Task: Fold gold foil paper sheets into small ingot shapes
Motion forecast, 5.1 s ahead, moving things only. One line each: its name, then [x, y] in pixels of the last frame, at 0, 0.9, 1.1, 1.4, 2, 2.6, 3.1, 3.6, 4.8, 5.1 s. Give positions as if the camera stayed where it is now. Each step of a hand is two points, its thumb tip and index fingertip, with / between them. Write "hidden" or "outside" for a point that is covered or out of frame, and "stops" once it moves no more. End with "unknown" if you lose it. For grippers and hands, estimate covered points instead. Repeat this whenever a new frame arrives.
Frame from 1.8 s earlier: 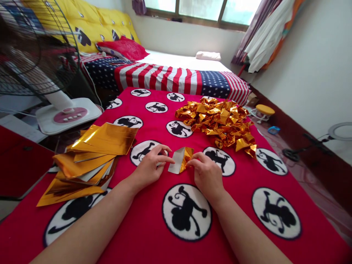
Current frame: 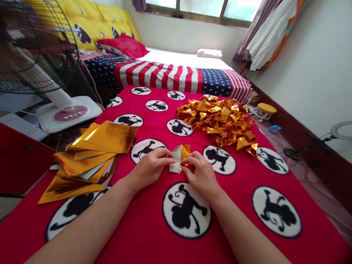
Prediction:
left hand: [166, 162]/[177, 164] [178, 168]/[180, 169] [178, 168]/[179, 169] [179, 165]/[179, 167] [179, 162]/[177, 164] [179, 161]/[178, 164] [180, 161]/[178, 163] [181, 161]/[177, 163] [180, 163]/[184, 168] [177, 162]/[184, 166]
right hand: [186, 166]/[181, 165] [186, 164]/[181, 162] [186, 165]/[180, 162] [186, 165]/[181, 162] [186, 165]/[181, 162] [186, 165]/[181, 163] [187, 165]/[181, 163] [186, 165]/[181, 163] [186, 167]/[179, 170] [185, 170]/[180, 175]

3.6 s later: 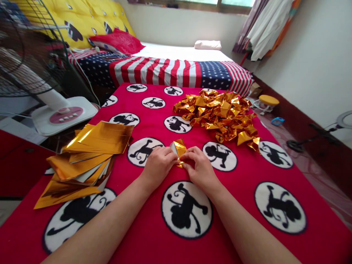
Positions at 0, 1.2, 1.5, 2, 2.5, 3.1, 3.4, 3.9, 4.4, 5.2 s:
folded gold foil paper: [178, 150] [179, 149] [179, 151] [177, 152] [178, 152] [182, 151] [182, 151] [180, 161] stops
left hand: [179, 159]/[176, 161] [179, 161]/[183, 166] [176, 161]/[183, 164] [164, 151]/[173, 149] [167, 154]/[176, 155] [169, 156]/[179, 158] [174, 158]/[181, 160] [173, 170]/[178, 168] [173, 165]/[181, 162] [163, 159]/[174, 153]
right hand: [185, 163]/[180, 161] [185, 165]/[178, 169] [184, 168]/[179, 174] [181, 168]/[177, 174] [182, 169]/[177, 171] [194, 163]/[187, 164] [196, 160]/[188, 163] [197, 164]/[189, 171] [197, 163]/[190, 166] [192, 165]/[187, 165]

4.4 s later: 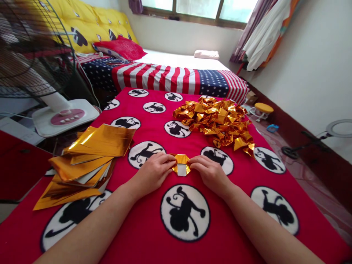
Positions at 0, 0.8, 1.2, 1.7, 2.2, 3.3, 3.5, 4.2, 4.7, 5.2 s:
left hand: [172, 169]/[179, 166] [163, 162]/[173, 157] [171, 164]/[176, 164] [173, 163]/[177, 166] [175, 170]/[178, 169] [172, 164]/[175, 164] [173, 161]/[175, 162] stops
right hand: [195, 167]/[189, 170] [190, 168]/[186, 168] [191, 171]/[185, 166] [191, 168]/[187, 170] [192, 170]/[186, 172] [191, 167]/[188, 170] [192, 166]/[190, 167] [192, 166]/[190, 164] [189, 164]/[189, 168] [189, 163]/[189, 169]

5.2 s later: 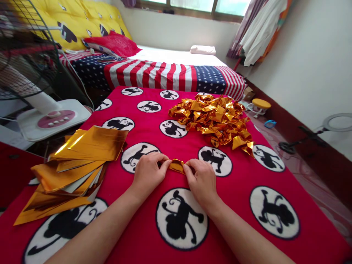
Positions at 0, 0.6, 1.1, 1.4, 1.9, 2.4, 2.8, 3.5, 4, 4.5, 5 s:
right hand: [186, 165]/[186, 172] [185, 166]/[187, 172] [185, 166]/[187, 171] [186, 165]/[187, 168] [181, 159]/[179, 160] [180, 161]/[179, 163] [182, 163]/[184, 174] [184, 160]/[181, 164] [179, 163]/[179, 162] [178, 164]/[177, 166] [183, 162]/[182, 165]

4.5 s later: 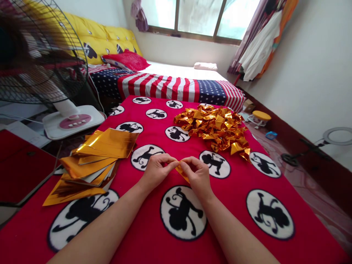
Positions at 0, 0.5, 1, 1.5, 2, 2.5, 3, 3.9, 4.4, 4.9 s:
folded gold foil paper: [180, 169] [182, 166] [178, 159] [179, 159] [179, 162] [178, 166] [178, 168] [185, 161] [181, 160] [177, 163]
left hand: [179, 163]/[179, 165] [177, 160]/[176, 167] [172, 156]/[174, 165] [173, 157]/[172, 164] [175, 158]/[175, 160] [176, 158]/[174, 168] [176, 160]/[173, 169] [176, 165]/[179, 156] [172, 159]/[173, 159] [170, 156]/[170, 161]
right hand: [182, 162]/[181, 165] [186, 161]/[184, 165] [186, 160]/[186, 163] [187, 160]/[186, 164] [186, 160]/[186, 167] [183, 162]/[183, 168] [184, 162]/[184, 170] [193, 156]/[196, 159] [192, 158]/[191, 165] [187, 162]/[187, 166]

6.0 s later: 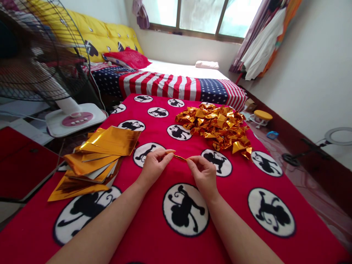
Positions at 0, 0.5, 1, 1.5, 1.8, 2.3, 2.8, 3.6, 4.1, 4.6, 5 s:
left hand: [174, 154]/[176, 154] [174, 161]/[178, 156] [179, 158]/[174, 162] [179, 156]/[174, 166] [180, 155]/[175, 164] [180, 154]/[178, 164] [180, 153]/[175, 165] stops
right hand: [188, 161]/[188, 163] [189, 159]/[190, 157] [191, 159]/[190, 159] stops

